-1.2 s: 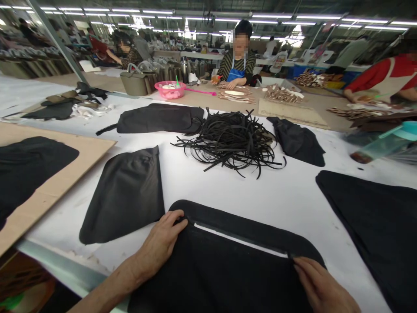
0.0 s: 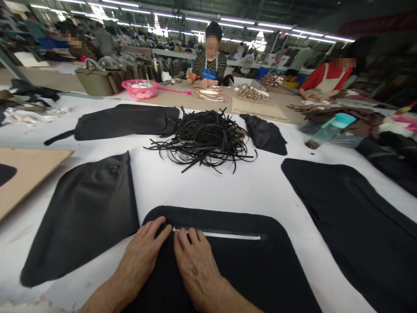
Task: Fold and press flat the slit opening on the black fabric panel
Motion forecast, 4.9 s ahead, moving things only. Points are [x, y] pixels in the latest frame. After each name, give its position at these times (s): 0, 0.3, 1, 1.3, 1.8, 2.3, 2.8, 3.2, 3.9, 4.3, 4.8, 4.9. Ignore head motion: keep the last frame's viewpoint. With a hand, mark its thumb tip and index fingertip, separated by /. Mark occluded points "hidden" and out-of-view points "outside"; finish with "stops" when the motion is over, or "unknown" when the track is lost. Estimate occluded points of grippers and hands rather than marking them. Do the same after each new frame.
black fabric panel with slit opening: [222, 265] [217, 267] [216, 268] [211, 264] [213, 259] [212, 257] [214, 255] [214, 255] [216, 257] stops
left hand: [154, 239]/[172, 227] [154, 241]/[178, 232] [151, 244]/[174, 232] [164, 234]/[177, 231] [176, 230]/[185, 229] [180, 227]/[183, 230] [178, 223]/[183, 225] [181, 221]/[183, 226] [181, 220]/[183, 225] [190, 228]/[208, 223] [179, 232]/[193, 226] [171, 232]/[185, 225]
right hand: [181, 259]/[175, 234] [210, 258]/[202, 238] [277, 262]/[260, 244] [221, 244]/[215, 243] [194, 232]/[188, 232] [194, 227]/[192, 231] [221, 229]/[214, 229] [227, 228]/[227, 234] [229, 224]/[227, 230] stops

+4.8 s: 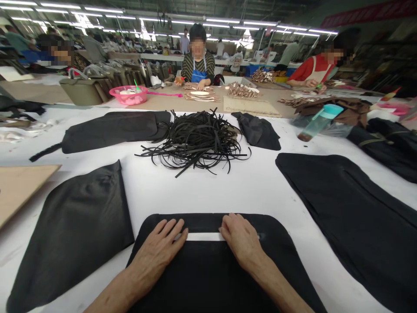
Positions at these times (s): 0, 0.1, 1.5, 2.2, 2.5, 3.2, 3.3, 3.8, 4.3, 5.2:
black fabric panel with slit opening: [214, 265] [213, 265] [214, 262] [213, 259] [214, 257] [218, 255] [218, 255] [220, 255] [220, 256] [211, 269]
left hand: [174, 240]/[189, 233] [166, 242]/[180, 233] [208, 247]/[217, 231] [216, 247]/[227, 230] [218, 246]/[230, 229] [220, 243]/[238, 230] [222, 241]/[242, 230] [226, 235]/[249, 229] [222, 236]/[246, 226] [207, 274]/[213, 252]
right hand: [225, 225]/[224, 232] [225, 226]/[225, 232] [245, 230]/[245, 235] [243, 224]/[241, 227] [250, 233]/[249, 229] [257, 226]/[254, 229] [256, 226]/[254, 229] [262, 219]/[264, 223] [259, 230]/[259, 228] [224, 240]/[221, 250]

